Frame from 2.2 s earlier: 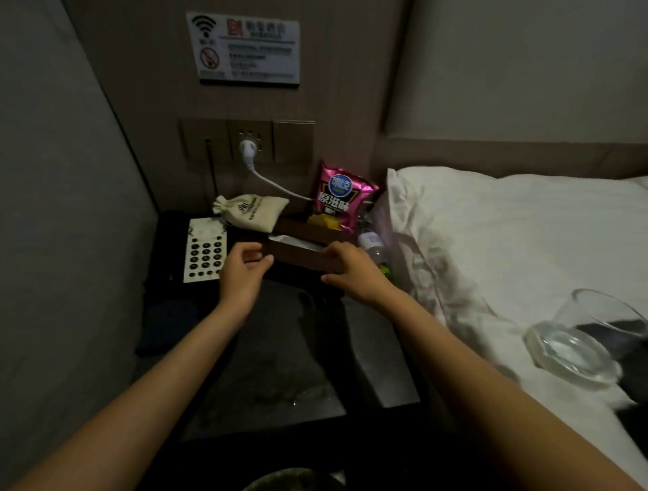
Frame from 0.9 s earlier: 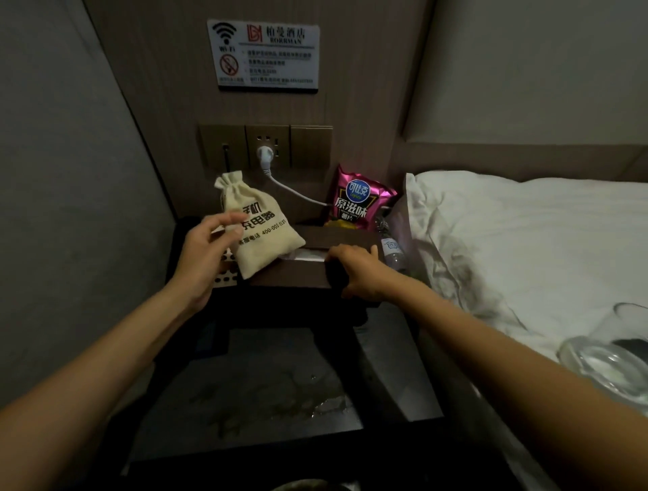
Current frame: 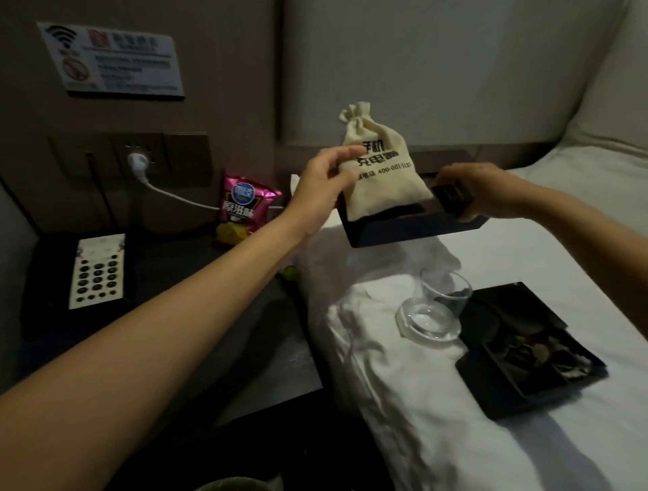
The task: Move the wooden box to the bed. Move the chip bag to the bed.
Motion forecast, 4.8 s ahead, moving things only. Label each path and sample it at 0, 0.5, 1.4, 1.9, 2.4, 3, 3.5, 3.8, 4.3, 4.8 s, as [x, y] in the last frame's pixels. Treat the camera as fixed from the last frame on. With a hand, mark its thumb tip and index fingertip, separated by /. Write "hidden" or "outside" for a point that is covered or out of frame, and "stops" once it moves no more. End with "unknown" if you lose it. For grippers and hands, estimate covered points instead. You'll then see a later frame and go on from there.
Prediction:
dark wooden tissue box: [417, 211] [437, 250] stops
beige drawstring pouch: [382, 170] [413, 222] [426, 228] stops
pink chip bag: [244, 210] [244, 210] [244, 210] [244, 210] [244, 210] [241, 220] [239, 223] [343, 266] [638, 430] outside
left hand: [351, 177]/[360, 159] [389, 228]/[400, 208] [392, 228]/[374, 201] [249, 253]/[231, 237] [232, 244]/[210, 227] [240, 238]/[226, 219] [239, 243]/[218, 202] [343, 299]/[308, 232] outside/[568, 368] outside/[609, 416]
right hand: [463, 221]/[437, 187] [489, 264]/[458, 233] [481, 203]/[462, 168] [288, 214]/[286, 193] [254, 237]/[267, 213] [242, 231]/[254, 211] [241, 226]/[251, 200] [332, 277]/[352, 223] outside outside

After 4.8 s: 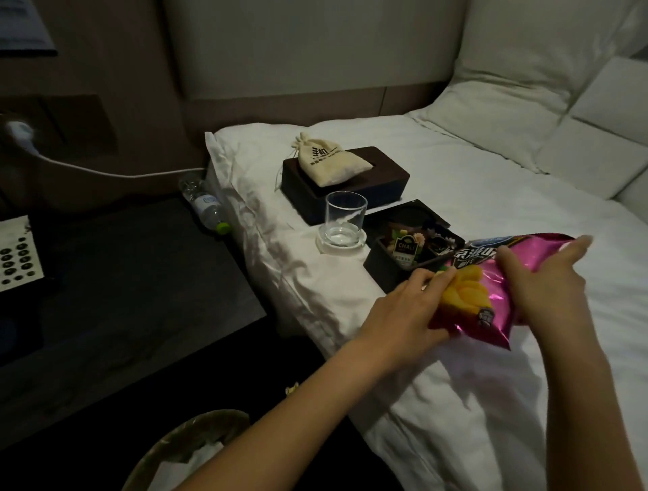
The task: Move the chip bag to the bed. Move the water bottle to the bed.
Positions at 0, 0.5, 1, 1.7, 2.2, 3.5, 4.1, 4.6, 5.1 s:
pink chip bag: [496, 283] [456, 268] [472, 291] [472, 291] [472, 291] [472, 291] [472, 291] [472, 291] hidden
clear water bottle with green cap: [206, 207] [206, 207] [206, 207] [200, 203] [196, 210] [295, 210] [297, 207] [296, 211] [282, 207]
left hand: [452, 328]/[452, 264] [419, 278]/[389, 303] [246, 215]/[260, 239] [179, 227]/[186, 228] [191, 217]/[203, 223] [306, 200]/[281, 201] [314, 195]/[294, 200] [289, 193]/[269, 201] [150, 228]/[147, 227]
right hand: [500, 249]/[589, 236] [454, 213]/[495, 194] [261, 188]/[269, 168] [207, 238]/[211, 231] [207, 217]/[204, 225] [333, 220]/[351, 182] [336, 218]/[358, 181] [321, 191]/[349, 152] [153, 233]/[166, 207]

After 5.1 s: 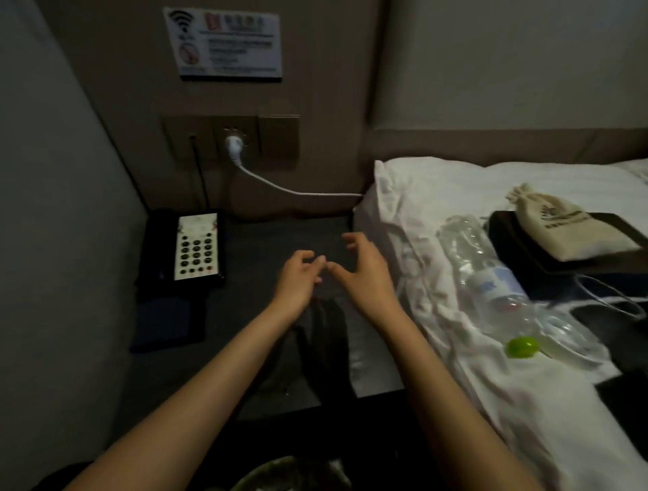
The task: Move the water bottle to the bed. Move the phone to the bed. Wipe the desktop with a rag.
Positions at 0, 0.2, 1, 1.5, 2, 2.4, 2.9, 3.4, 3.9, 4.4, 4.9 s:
black telephone with white keypad: [183, 249] [183, 249] [186, 243] [237, 206] [392, 166] [442, 168] [452, 187] [429, 183] stops
dark blue rag: [167, 322] [167, 322] [167, 322] [167, 322] [167, 322] [167, 322] [167, 322] [167, 322] [167, 322] [168, 317] [141, 339]
left hand: [320, 258]/[313, 254] [226, 250]/[219, 247] [161, 242]/[166, 255] [208, 189]/[206, 212] [374, 165]/[360, 175] [433, 174]/[419, 175] [435, 197]/[424, 202] [252, 250]/[255, 241] [154, 342]/[146, 318] [153, 330]/[148, 319] [118, 342]/[126, 331]
right hand: [327, 268]/[342, 241] [259, 263]/[272, 250] [215, 258]/[221, 254] [278, 211]/[269, 217] [433, 159]/[436, 165] [466, 160]/[477, 160] [449, 154]/[462, 146] [293, 225]/[294, 214] [174, 343]/[170, 321] [177, 332]/[172, 320] [148, 342]/[150, 335]

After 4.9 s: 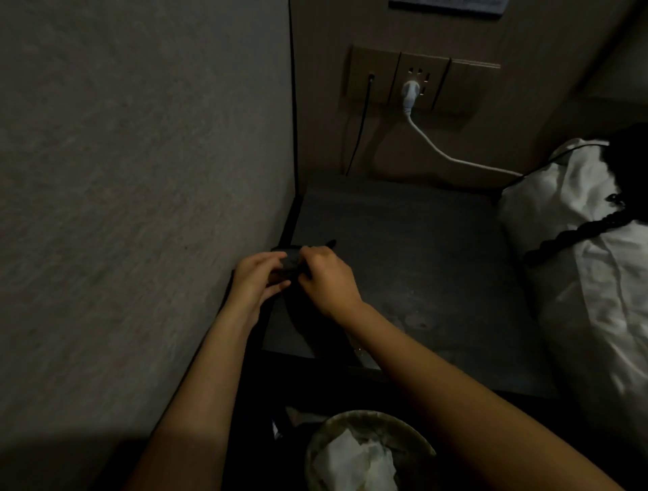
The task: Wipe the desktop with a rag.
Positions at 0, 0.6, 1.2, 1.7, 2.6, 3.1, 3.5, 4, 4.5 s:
dark blue rag: [294, 265] [289, 311] [289, 319] [293, 319] [338, 326] [303, 321] [313, 323] [387, 333] [455, 342]
left hand: [278, 263]/[286, 255] [259, 285]/[265, 290] [263, 290]/[267, 291] [252, 278]/[267, 291] [261, 285]/[256, 299] [255, 318]/[244, 306] unknown
right hand: [304, 270]/[305, 265] [282, 333]/[267, 306] [263, 358]/[266, 323] [249, 327]/[261, 288] [299, 332]/[306, 290] [261, 319]/[276, 281] [272, 328]/[279, 287] [349, 342]/[349, 300] [416, 352]/[410, 309]

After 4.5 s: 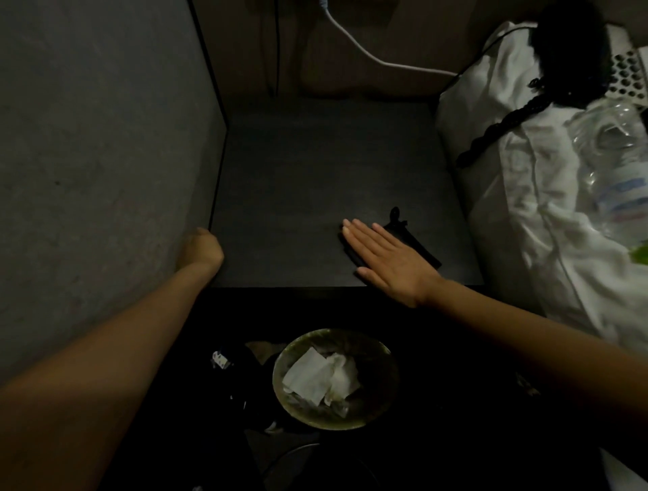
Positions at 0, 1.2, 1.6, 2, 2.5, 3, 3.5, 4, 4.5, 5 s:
dark blue rag: [389, 249] [442, 250] [446, 254] [451, 245] [408, 225] [286, 215] [230, 212] [229, 207] [254, 189] [348, 186]
right hand: [355, 265]/[347, 226] [418, 250]/[411, 216] [419, 244]/[451, 221] [425, 234]/[450, 208] [392, 240]/[387, 203] [270, 233]/[259, 196] [212, 221]/[198, 202] [205, 210]/[198, 196] [224, 175]/[245, 148] [319, 174]/[333, 147]

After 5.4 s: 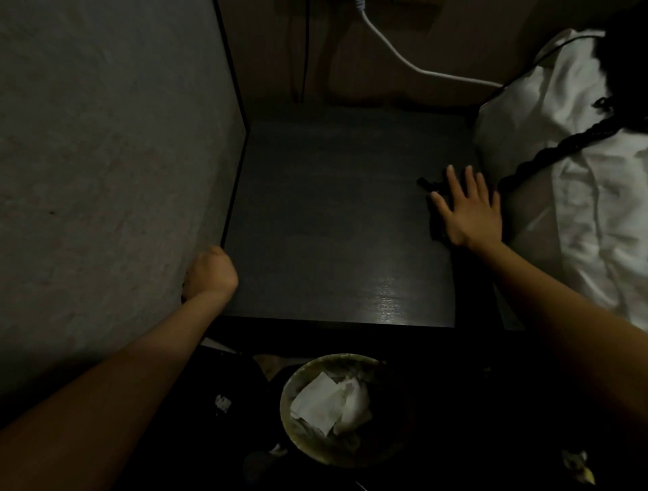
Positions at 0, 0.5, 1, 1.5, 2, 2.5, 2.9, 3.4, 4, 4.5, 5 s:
dark blue rag: [462, 211] [469, 190] [404, 176] [299, 183] [257, 172] [263, 155] [307, 151] [409, 157] [461, 154] [417, 134] [305, 133]
left hand: [209, 258]/[208, 261] [209, 254]/[209, 260] [208, 251]/[213, 261] [222, 190]/[205, 200] [222, 187]/[227, 206] [223, 184]/[230, 207] [224, 185]/[230, 206] [225, 189]/[226, 204] [223, 190]/[233, 210] [225, 188]/[229, 206] [226, 193]/[226, 202]
right hand: [435, 194]/[452, 169] [448, 171]/[471, 154] [378, 159]/[397, 137] [269, 170]/[280, 138] [226, 167]/[231, 135] [236, 149]/[239, 118] [281, 140]/[289, 112] [385, 141]/[397, 118] [443, 139]/[460, 122] [401, 117]/[424, 104] [284, 118]/[303, 99]

